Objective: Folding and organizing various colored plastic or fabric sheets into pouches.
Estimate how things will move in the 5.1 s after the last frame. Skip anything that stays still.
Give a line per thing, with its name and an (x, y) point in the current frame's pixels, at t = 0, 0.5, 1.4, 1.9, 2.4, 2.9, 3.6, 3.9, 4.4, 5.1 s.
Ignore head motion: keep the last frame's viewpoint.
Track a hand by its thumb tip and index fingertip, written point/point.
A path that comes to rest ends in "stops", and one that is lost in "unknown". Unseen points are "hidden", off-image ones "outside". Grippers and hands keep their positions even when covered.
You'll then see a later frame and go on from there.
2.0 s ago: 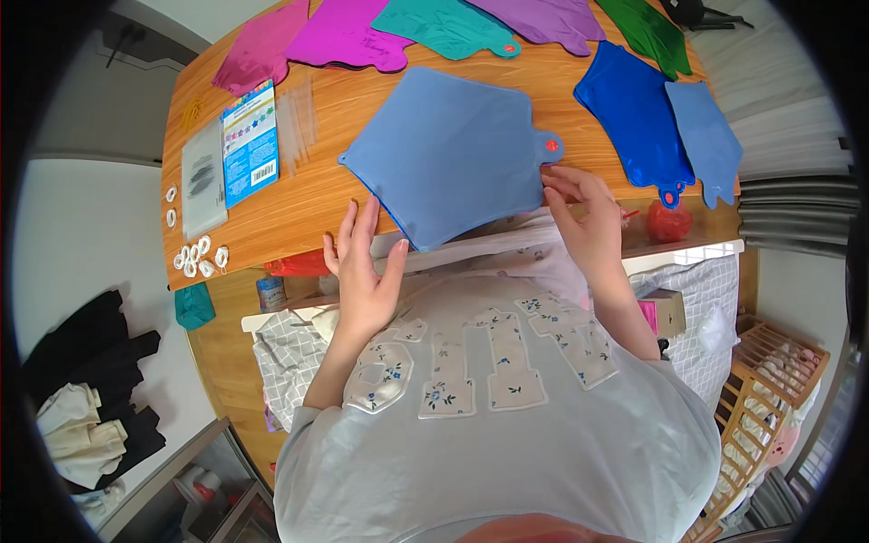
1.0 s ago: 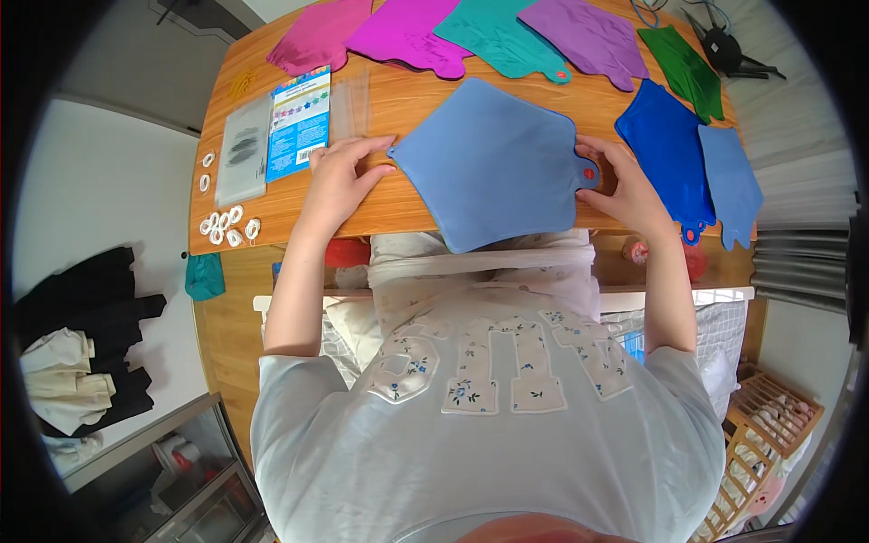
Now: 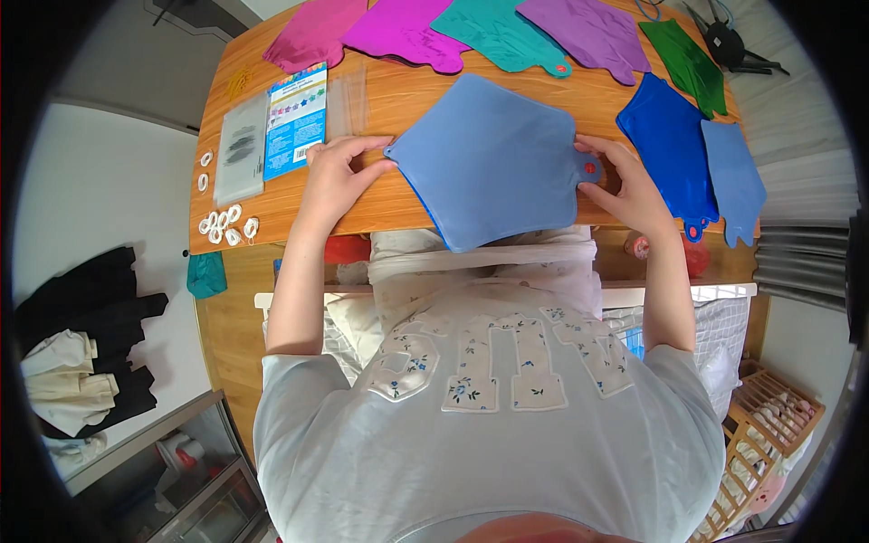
left hand: (390, 171)/(384, 140) (422, 208)/(419, 138) (386, 164)/(393, 132) (382, 158)/(392, 136) (382, 161)/(392, 139) (378, 164)/(380, 138) (448, 217)/(450, 203) (445, 185)/(435, 189) (448, 169)/(438, 158) (501, 239)/(498, 188)
right hand: (587, 189)/(580, 139) (584, 187)/(580, 138) (587, 190)/(583, 138) (587, 188)/(584, 140) (587, 188)/(582, 141) (595, 181)/(585, 141) (568, 202)/(549, 180) (557, 191)/(551, 166) (556, 177)/(549, 165) (554, 180)/(549, 164)

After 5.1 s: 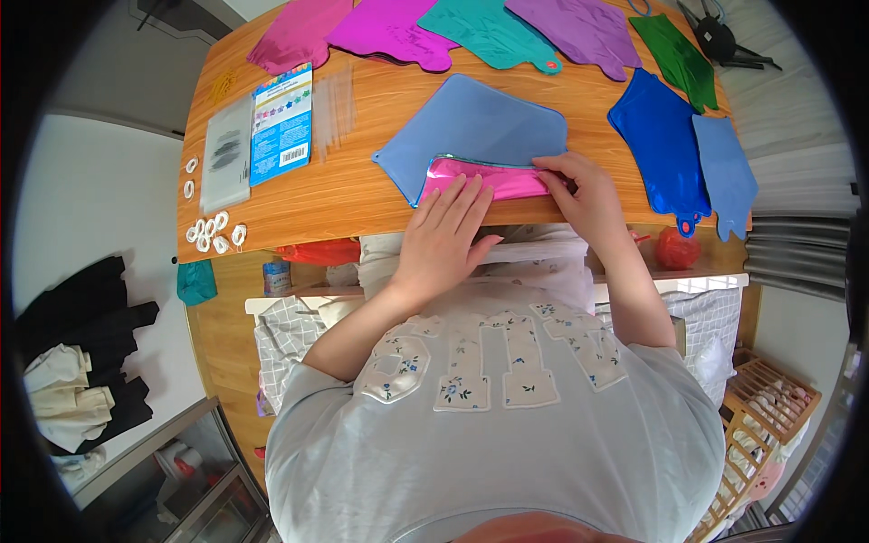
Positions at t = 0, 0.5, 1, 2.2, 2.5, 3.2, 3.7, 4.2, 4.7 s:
stack of blue and pink foil balloons: (475, 148) (481, 151) (481, 149) (479, 142) (478, 142) (473, 165) stops
left hand: (493, 238)/(489, 187) (492, 241)/(489, 188) (497, 248)/(492, 191) (501, 247)/(491, 194) (501, 249)/(491, 193) (495, 252)/(477, 205) (474, 243)/(452, 227) (478, 244)/(459, 225) (470, 213)/(457, 183)
right hand: (546, 177)/(540, 162) (515, 221)/(509, 183) (570, 190)/(563, 165) (470, 81)/(465, 77) (470, 75)/(466, 68) (494, 196)/(479, 182) (498, 201)/(481, 189) (502, 205)/(484, 191) (502, 208)/(487, 193)

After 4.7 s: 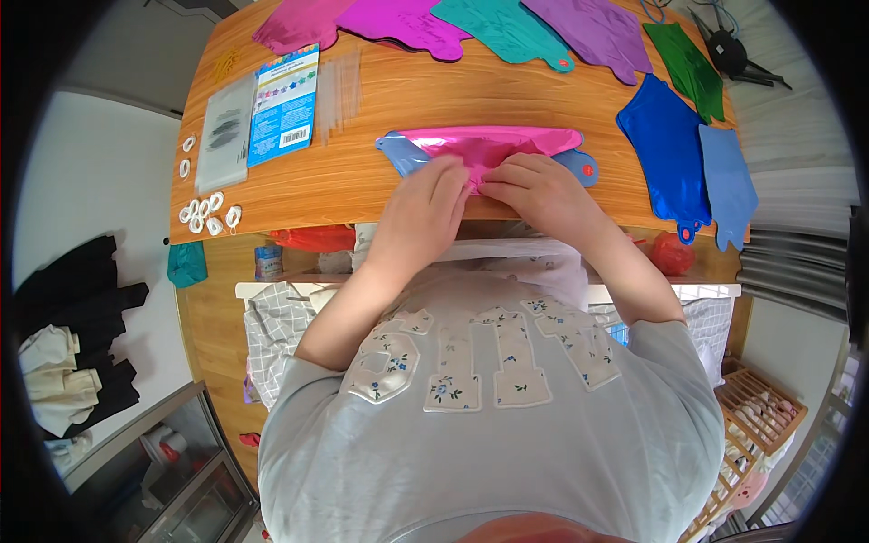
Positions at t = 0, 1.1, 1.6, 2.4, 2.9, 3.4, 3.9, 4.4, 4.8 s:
stack of blue and pink foil balloons: (481, 159) (488, 155) (493, 157) (501, 155) (498, 154) (496, 156) (501, 155) (493, 156) (486, 154)
left hand: (473, 206)/(461, 175) (467, 169)/(468, 122) (469, 172)/(470, 122) (476, 179)/(470, 118) unknown
right hand: (505, 203)/(491, 187) (497, 147)/(494, 127) (561, 143)/(559, 122) (576, 153)/(583, 122) (578, 155)/(580, 123) (537, 220)/(534, 189) (550, 183)/(554, 149) (498, 149)/(540, 114) (495, 148)/(548, 111)

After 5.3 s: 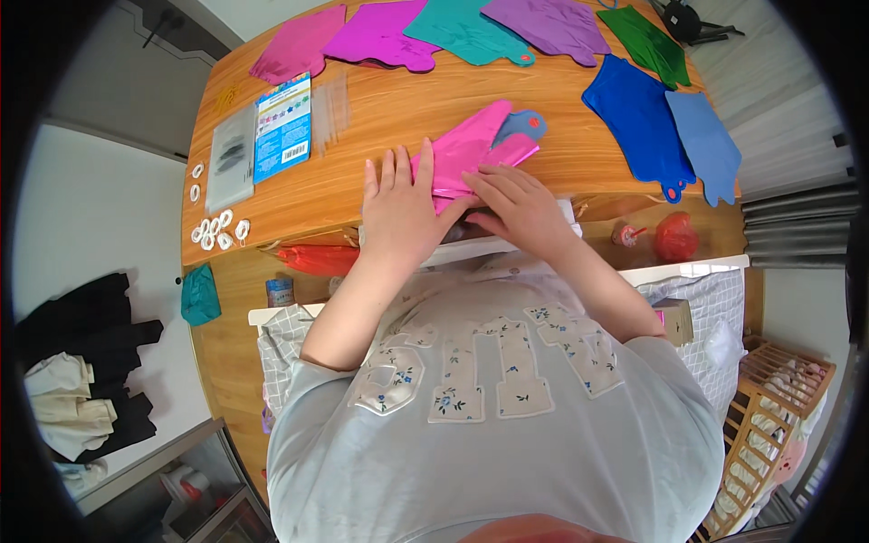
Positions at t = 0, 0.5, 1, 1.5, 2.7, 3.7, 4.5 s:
stack of blue and pink foil balloons: (459, 163) (471, 222) (477, 227) (477, 230) (475, 206) (458, 221) (457, 219)
left hand: (460, 195)/(424, 140) (432, 245)/(436, 205) (449, 243)/(466, 222) (451, 254)/(465, 232) (442, 244)/(446, 229) (416, 217)/(449, 210) (413, 221)/(445, 207)
right hand: (478, 212)/(470, 180) (514, 228)/(500, 218) (516, 236)/(507, 224) (512, 244)/(501, 234) (506, 238)/(509, 218) (504, 251)/(515, 240) (494, 216)/(498, 203)

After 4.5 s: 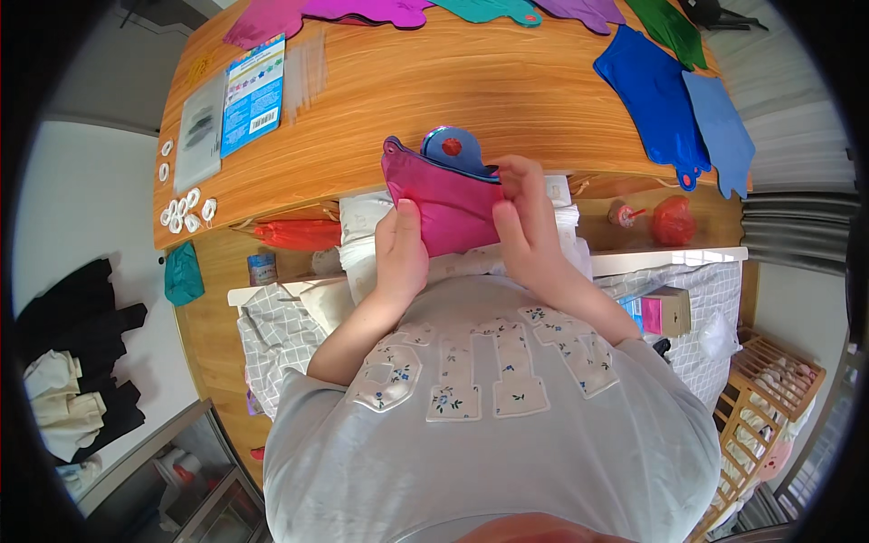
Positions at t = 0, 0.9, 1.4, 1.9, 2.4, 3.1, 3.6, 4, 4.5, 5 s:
stack of blue and pink foil balloons: (445, 197) (462, 175) (443, 186) (441, 187) (436, 184) (435, 186) (434, 186) (432, 188) stops
left hand: (394, 198)/(433, 182) (410, 198)/(397, 159) (405, 173)/(432, 160) (396, 173)/(421, 159) (397, 171)/(421, 159) (397, 179)/(416, 163) (377, 177)/(416, 158) (366, 178)/(407, 154) (364, 186)/(398, 156) (397, 192)/(414, 164)
right hand: (491, 195)/(495, 180) (511, 147)/(501, 157) (499, 173)/(489, 170) (496, 177)/(489, 170) (482, 189)/(479, 175) (481, 192)/(479, 178) (479, 183)/(478, 170) (483, 185)/(495, 145) (483, 182)/(482, 163) (485, 178)/(490, 164)

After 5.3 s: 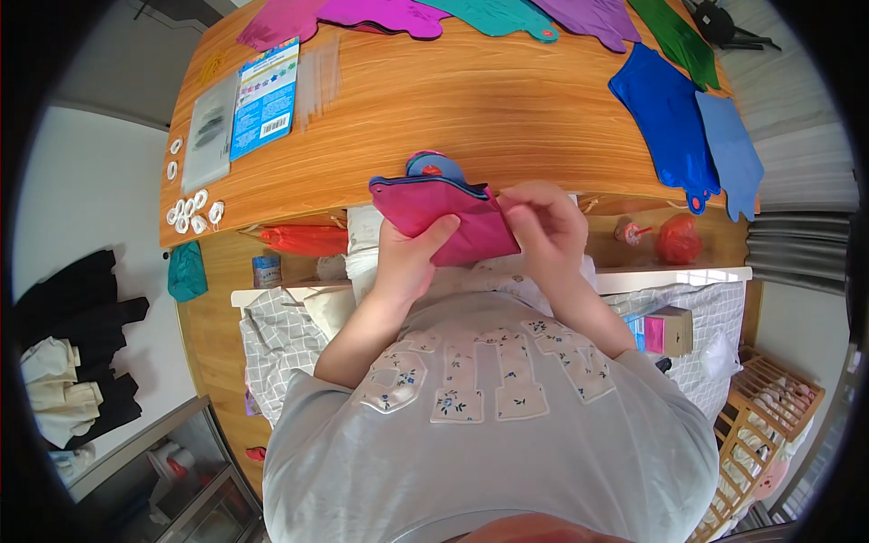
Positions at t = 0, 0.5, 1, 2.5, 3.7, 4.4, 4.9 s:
stack of blue and pink foil balloons: (443, 213) (441, 217) (443, 212) (463, 139) (425, 119) (480, 112) (490, 114)
left hand: (454, 220)/(445, 187) (454, 223)/(446, 193) (453, 214)/(446, 187) (393, 122)/(441, 118) unknown
right hand: (498, 214)/(505, 194) (504, 226)/(502, 203) (494, 231)/(492, 210) (514, 112)/(510, 117) (476, 146)/(464, 146) (534, 78)/(527, 87) (546, 81)/(537, 89)

